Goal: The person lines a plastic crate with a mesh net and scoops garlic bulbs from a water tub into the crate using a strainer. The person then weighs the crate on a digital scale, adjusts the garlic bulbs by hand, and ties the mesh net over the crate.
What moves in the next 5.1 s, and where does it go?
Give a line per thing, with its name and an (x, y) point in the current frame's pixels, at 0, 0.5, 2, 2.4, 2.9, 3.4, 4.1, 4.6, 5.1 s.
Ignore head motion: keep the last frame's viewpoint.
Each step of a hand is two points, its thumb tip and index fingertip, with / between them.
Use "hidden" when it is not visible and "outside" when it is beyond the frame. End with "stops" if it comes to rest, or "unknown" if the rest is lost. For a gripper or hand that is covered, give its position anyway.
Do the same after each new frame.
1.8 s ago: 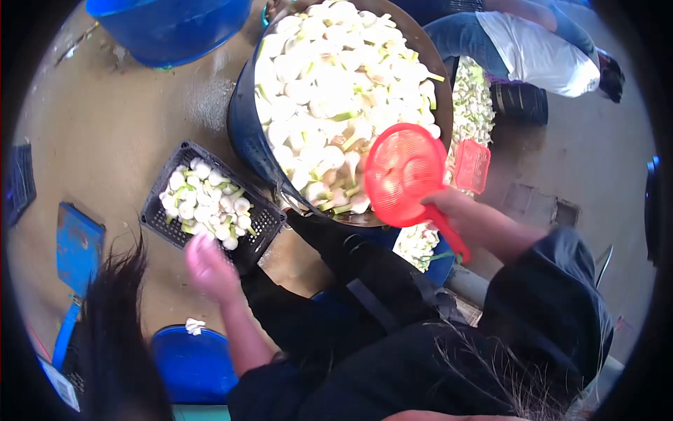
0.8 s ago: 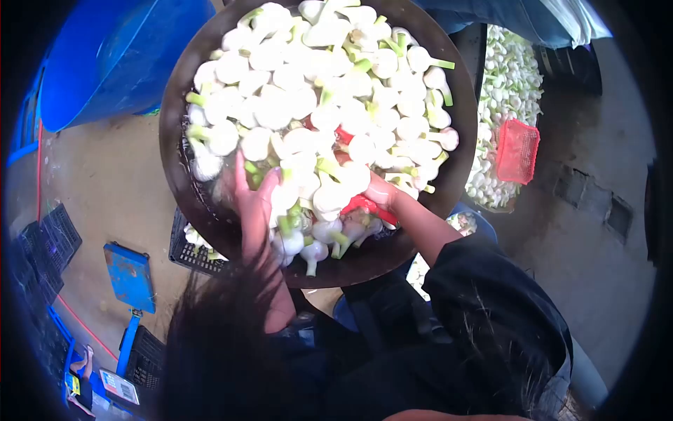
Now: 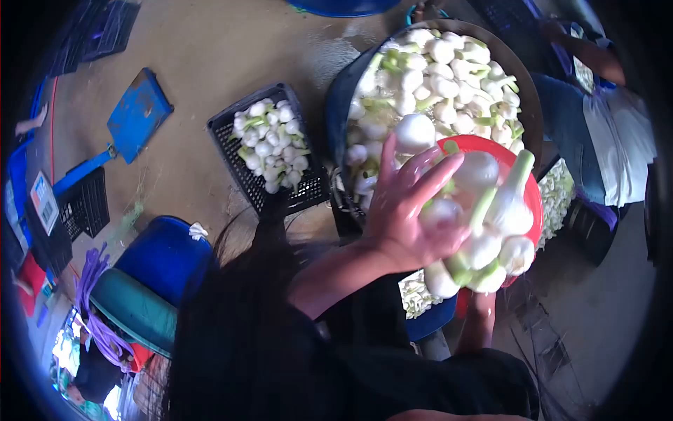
red plastic strainer with handle: (486, 205) (298, 189) (431, 178) (439, 183) (441, 180) (455, 166) (345, 212) (282, 160) (374, 127)
scoop of garlic bulbs: (475, 216) (265, 179) hidden hidden hidden hidden hidden hidden hidden
scoop of garlic bulbs: hidden hidden hidden hidden (421, 158) (453, 168) (315, 209) (263, 142) hidden
left hand: (455, 223)/(454, 153) (261, 194)/(246, 168) (380, 79)/(353, 88) (400, 92)/(376, 90) (429, 128)/(420, 112) (464, 172)/(456, 136) (240, 237)/(225, 186) (235, 152)/(228, 149) (225, 147)/(220, 143)
right hand: (466, 241)/(464, 231) (303, 216)/(331, 203) (422, 197)/(427, 198) (427, 184)/(422, 183) (428, 182)/(425, 176) (447, 208)/(450, 194) (327, 266)/(340, 250) (277, 195)/(298, 186) (320, 213)/(346, 206)

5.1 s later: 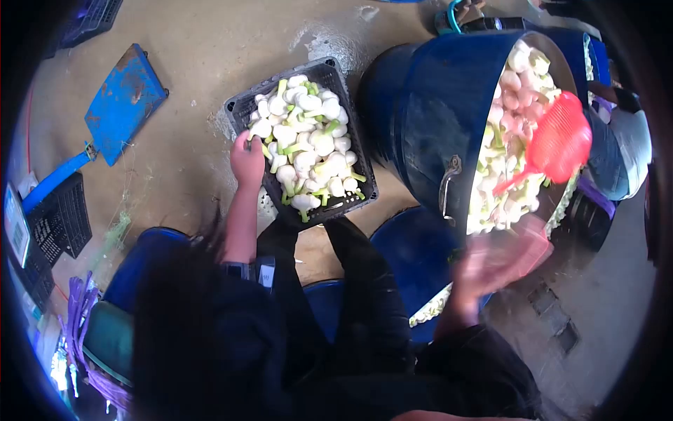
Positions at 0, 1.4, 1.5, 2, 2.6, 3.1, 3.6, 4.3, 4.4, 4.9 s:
black plastic crate: (302, 143) (96, 110) (96, 110) (102, 111) stops
left hand: (257, 135)/(248, 130) (98, 174)/(112, 171) (98, 171)/(111, 166) (94, 165)/(107, 184) (103, 83)/(122, 98) (132, 80)/(151, 99) (116, 70)/(134, 87) (102, 69)/(121, 78) (109, 80)/(119, 91) (552, 199)/(552, 204)
right hand: (471, 229)/(512, 219) (59, 74)/(73, 56) (60, 80)/(72, 62) (105, 11)/(111, 2) (124, 19)/(131, 17) unknown

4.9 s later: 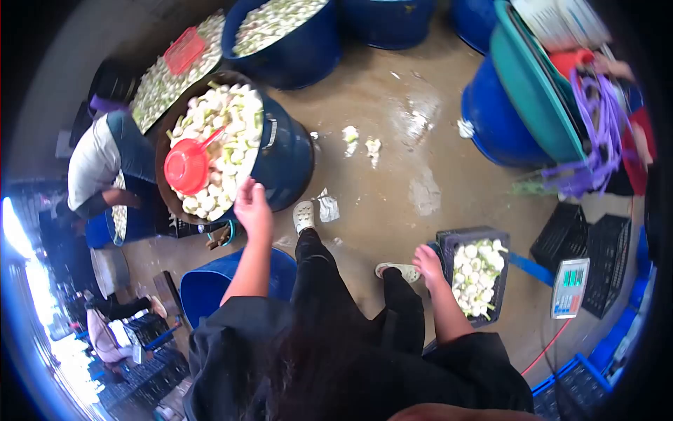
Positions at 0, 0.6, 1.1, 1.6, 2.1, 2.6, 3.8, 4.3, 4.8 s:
handful of garlic bulbs: hidden (243, 136) (240, 136) (233, 132) (215, 130) (252, 142) hidden hidden hidden
left hand: (258, 182)/(251, 175) (225, 127)/(233, 138) (219, 130)/(232, 133) (216, 131)/(230, 129) (189, 126)/(211, 124) (216, 113)/(246, 118) (466, 264)/(459, 258) (425, 281)/(422, 273) (468, 262)/(468, 256)
right hand: (417, 248)/(419, 244) (247, 110)/(273, 112) (255, 114)/(270, 117) (240, 105)/(257, 108) (226, 112)/(237, 109) (277, 121)/(283, 112) (457, 332)/(457, 334) (440, 315)/(439, 313) (470, 313)/(470, 313)

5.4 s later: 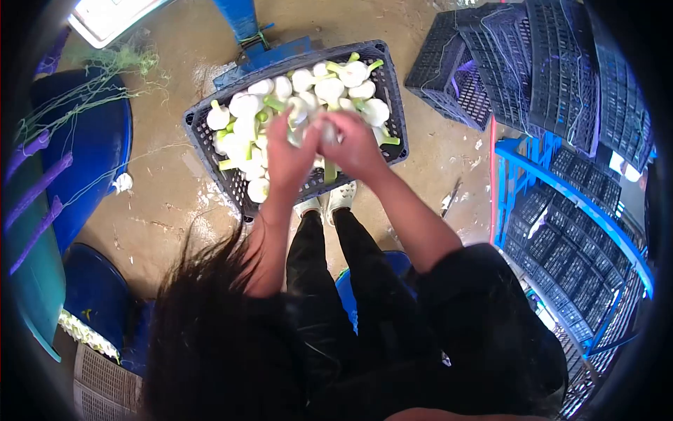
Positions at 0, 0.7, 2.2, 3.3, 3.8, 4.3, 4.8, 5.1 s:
garlic bulb with green stem: (328, 137) (348, 242) hidden hidden hidden hidden hidden hidden
garlic bulb with green stem: hidden hidden hidden (328, 161) (339, 163) (395, 157) (355, 156) hidden
garlic bulb with green stem: hidden hidden hidden hidden hidden hidden (335, 143) (328, 157)
left hand: (311, 123)/(303, 113) (343, 238)/(346, 226) (241, 277)/(222, 274) (296, 133)/(291, 130) (314, 152)/(312, 142) (354, 153)/(347, 148) (342, 145)/(331, 142) (327, 149)/(316, 149)
right hand: (318, 145)/(321, 116) (357, 219)/(356, 219) (294, 141)/(288, 119) (325, 170)/(329, 163) (346, 164)/(344, 156) (410, 154)/(404, 153) (369, 159)/(367, 151) (355, 159)/(361, 158)

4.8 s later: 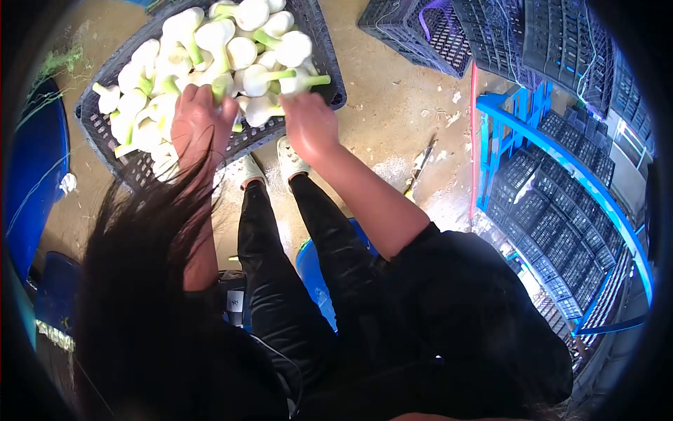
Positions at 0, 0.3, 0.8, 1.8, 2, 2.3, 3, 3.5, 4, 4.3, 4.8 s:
black plastic crate: (210, 84) (210, 84) (210, 84) (210, 84) (210, 84) (210, 84) (213, 85) (210, 88) (196, 91) (184, 94) (184, 94)
purple mesh net with drawstring: hidden hidden hidden hidden hidden hidden hidden (275, 132) (239, 161) (220, 173) (175, 171)
garlic bulb with green stem: (219, 97) (211, 117) (183, 165) (221, 123) (179, 110) (206, 89) hidden hidden hidden hidden hidden
left hand: (229, 97)/(215, 96) (205, 107)/(195, 110) (166, 163)/(166, 156) (224, 118)/(203, 100) (167, 99)/(144, 96) (208, 93)/(192, 74) (135, 99)/(109, 79) (130, 230)/(127, 228) (150, 190)/(157, 173) (147, 199)/(152, 208) (89, 191)/(97, 187)
right hand: (280, 110)/(279, 100) (261, 114)/(273, 111) (240, 118)/(240, 119) (274, 97)/(257, 89) (277, 48)/(276, 32) (268, 53)/(260, 41) (326, 54)/(320, 55) (357, 66)/(353, 74) (330, 67)/(333, 77) (301, 67)/(305, 63) (318, 37)/(322, 31)

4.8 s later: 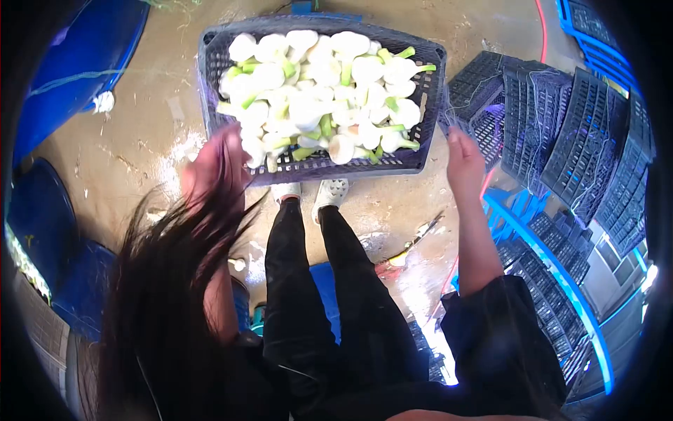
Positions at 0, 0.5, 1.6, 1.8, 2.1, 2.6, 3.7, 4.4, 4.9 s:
purple mesh net with drawstring: (326, 168) (322, 97) (361, 110) (411, 165) (491, 331) outside (518, 372) (422, 180) (396, 149)
left hand: (231, 128)/(229, 130) (195, 24)/(205, 42) (193, 191)/(192, 196) (248, 253)/(256, 258) (338, 400)/(343, 399) unknown
right hand: (453, 131)/(450, 124) (442, 48)/(435, 57) (466, 208)/(459, 205) (461, 304)/(458, 297) (475, 343)/(491, 315) (420, 390)/(415, 369) (517, 285)/(508, 290) (465, 326)/(458, 317) (412, 211)/(400, 218)

